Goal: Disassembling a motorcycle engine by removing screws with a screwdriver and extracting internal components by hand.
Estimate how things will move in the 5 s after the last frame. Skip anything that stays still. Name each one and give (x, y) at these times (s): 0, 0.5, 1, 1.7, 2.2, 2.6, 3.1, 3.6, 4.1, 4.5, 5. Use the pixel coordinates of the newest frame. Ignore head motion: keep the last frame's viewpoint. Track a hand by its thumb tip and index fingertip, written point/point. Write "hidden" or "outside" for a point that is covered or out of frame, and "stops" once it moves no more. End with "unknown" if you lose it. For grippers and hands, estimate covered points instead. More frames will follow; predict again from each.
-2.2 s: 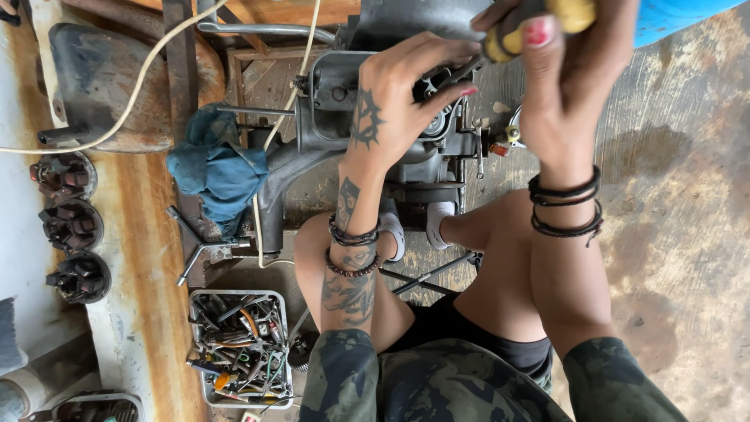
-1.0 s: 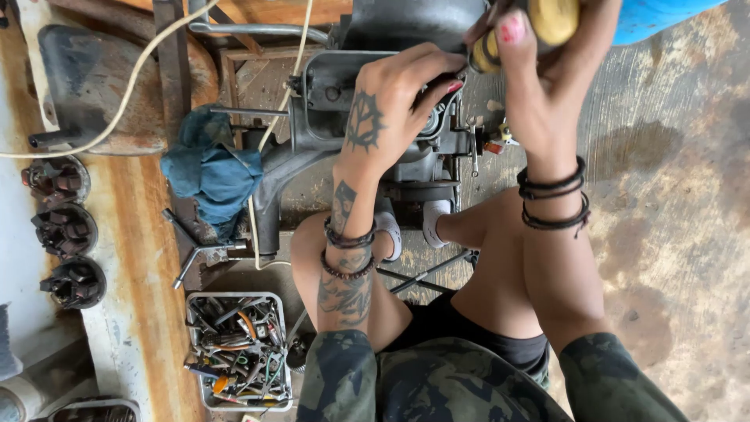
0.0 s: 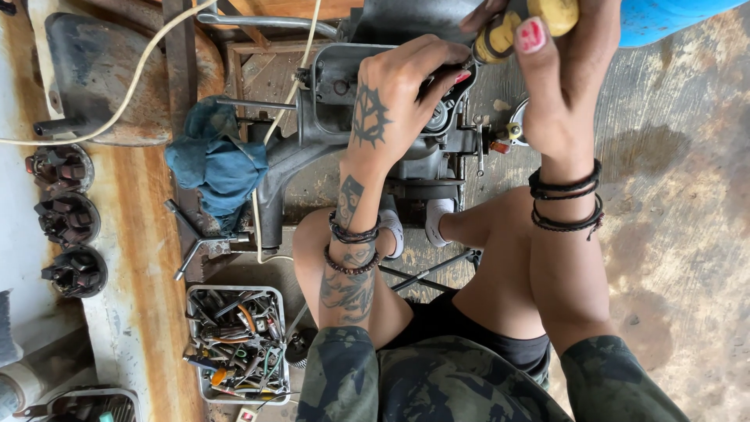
yellow and black screwdriver: (518, 26) (523, 28) (520, 43) (516, 16) (519, 28) (522, 35) (486, 24) (511, 49) (490, 25) (498, 26) (506, 24)
left hand: (470, 68)/(464, 61) (471, 74)/(451, 70) (460, 75)/(456, 63) (468, 68)/(464, 61) (475, 69)/(459, 61) (471, 71)/(468, 60) (463, 67)/(455, 64) (455, 81)/(468, 74) (464, 65)/(463, 59) (470, 71)/(460, 70) (472, 69)/(461, 66)
right hand: (525, 24)/outside (478, 36)/outside (458, 40)/outside (484, 23)/outside (515, 57)/outside (476, 35)/(552, 7) (510, 42)/outside (507, 43)/outside (496, 49)/outside (506, 48)/outside (530, 42)/outside

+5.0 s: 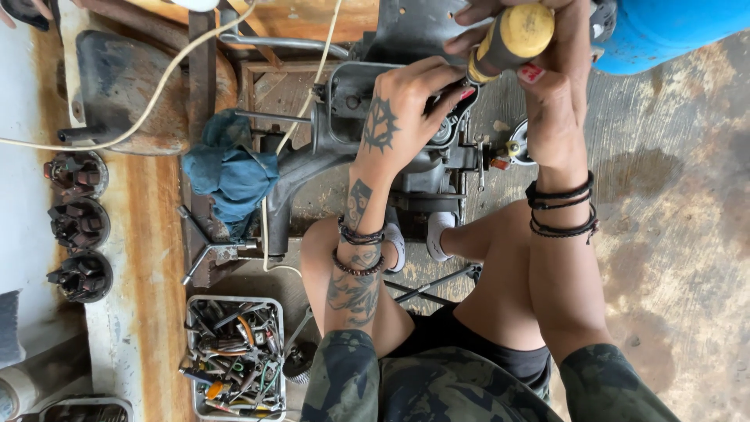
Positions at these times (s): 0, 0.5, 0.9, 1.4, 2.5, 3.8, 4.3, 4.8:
yellow and black screwdriver: (504, 45) (486, 41) (479, 39) (491, 40) (504, 32) (520, 25) (510, 28) (521, 32)
left hand: (474, 87)/(464, 84) (466, 85)/(450, 82) (453, 89)/(447, 83) (468, 82)/(444, 84) (466, 86)/(454, 75) (481, 82)/(453, 81) (468, 82)/(452, 75) (460, 83)/(449, 86)
right hand: (525, 60)/(512, 10) (460, 63)/outside (438, 62)/(498, 1) (467, 62)/outside (457, 50)/outside (496, 42)/outside (468, 38)/outside (474, 32)/outside

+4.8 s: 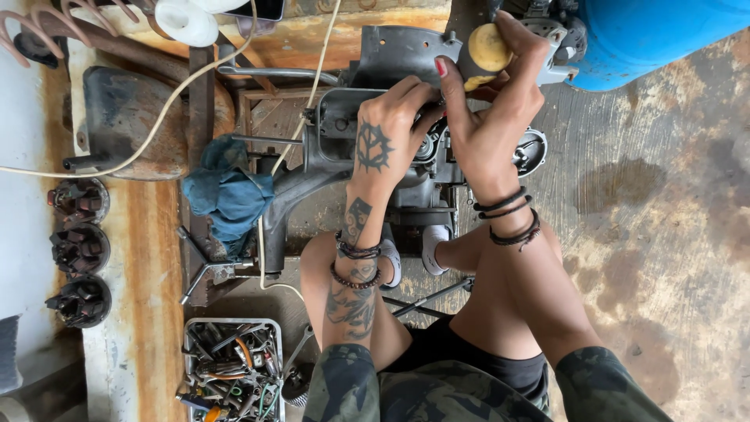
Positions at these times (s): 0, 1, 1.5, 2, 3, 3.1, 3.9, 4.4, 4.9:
yellow and black screwdriver: (482, 59) (500, 50) (494, 51) (490, 53) (495, 68) (495, 74) (493, 66) (483, 65) (502, 65)
left hand: (438, 104)/(427, 107) (454, 103)/(453, 95) (452, 104)/(450, 97) (451, 106)/(447, 99) (460, 111)/(447, 105) (463, 109)/(447, 103) (462, 106)/(451, 100) (454, 104)/(450, 97) (461, 108)/(457, 94)
right hand: (442, 60)/(498, 24) (462, 61)/(522, 21) (457, 60)/(518, 30) (451, 62)/(512, 32) (473, 70)/(525, 24) (519, 80)/(495, 36) (497, 74)/(504, 39) (482, 78)/(488, 19) (499, 78)/(511, 23)

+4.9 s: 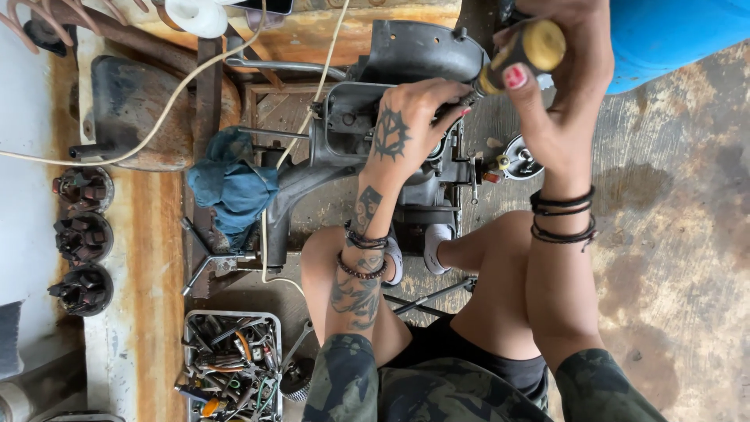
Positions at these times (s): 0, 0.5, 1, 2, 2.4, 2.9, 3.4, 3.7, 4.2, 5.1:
yellow and black screwdriver: (518, 61) (515, 75) (506, 65) (498, 65) (489, 71) (498, 51) (500, 77) (482, 61) (508, 71) (499, 64)
right hand: (515, 74)/(528, 18) (478, 56)/(549, 46) (501, 66)/(505, 23) (449, 64)/(513, 35) (503, 69)/(483, 31) (547, 67)/(519, 13) (456, 90)/(525, 35) (485, 74)/(499, 30) (471, 74)/(538, 30) (493, 77)/(502, 27)

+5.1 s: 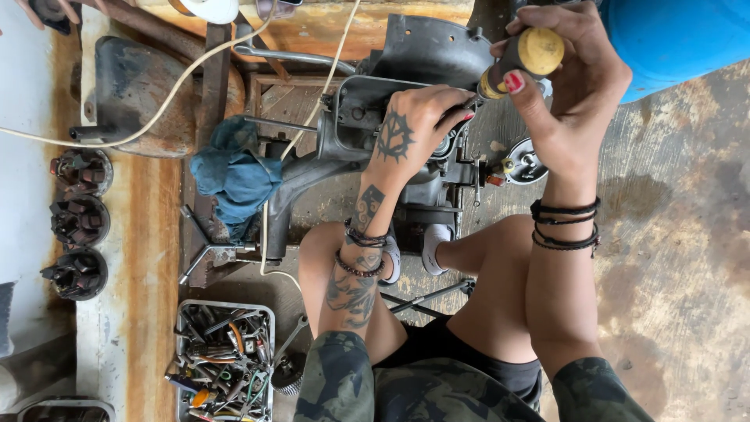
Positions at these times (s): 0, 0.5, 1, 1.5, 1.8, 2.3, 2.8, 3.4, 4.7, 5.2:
yellow and black screwdriver: (518, 63) (518, 68) (530, 71) (539, 64) (544, 72) (520, 52) (545, 72) (527, 71) (523, 63) (524, 60)
right hand: (512, 76)/(522, 26) (519, 77)/(520, 34) (505, 83)/(548, 34) (546, 81)/(555, 24) (518, 48)/(536, 57) (541, 59)/(523, 3) (495, 58)/(544, 21) (480, 69)/(542, 42) (525, 72)/(518, 27) (532, 65)/(525, 25)

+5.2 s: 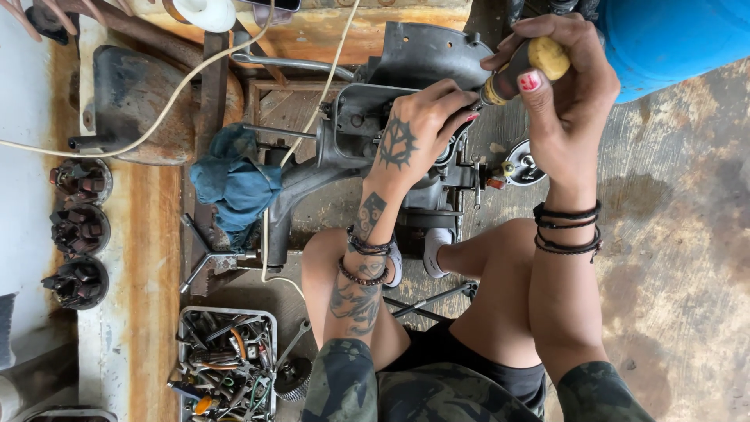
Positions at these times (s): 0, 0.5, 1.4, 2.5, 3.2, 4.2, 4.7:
yellow and black screwdriver: (521, 70) (518, 71) (506, 80) (509, 94) (510, 83) (528, 73) (533, 82)
left hand: (475, 110)/(474, 100) (474, 108)/(470, 101) (473, 110)/(467, 108) (480, 114)/(467, 105) (479, 110)/(470, 109) (472, 109)/(473, 105) (452, 107)/(475, 102)
right hand: (530, 77)/(523, 35) (523, 76)/(516, 39) (543, 71)/(512, 44) (481, 80)/(516, 57) (537, 91)/(510, 32) (499, 82)/(523, 41) (513, 79)/(520, 31)

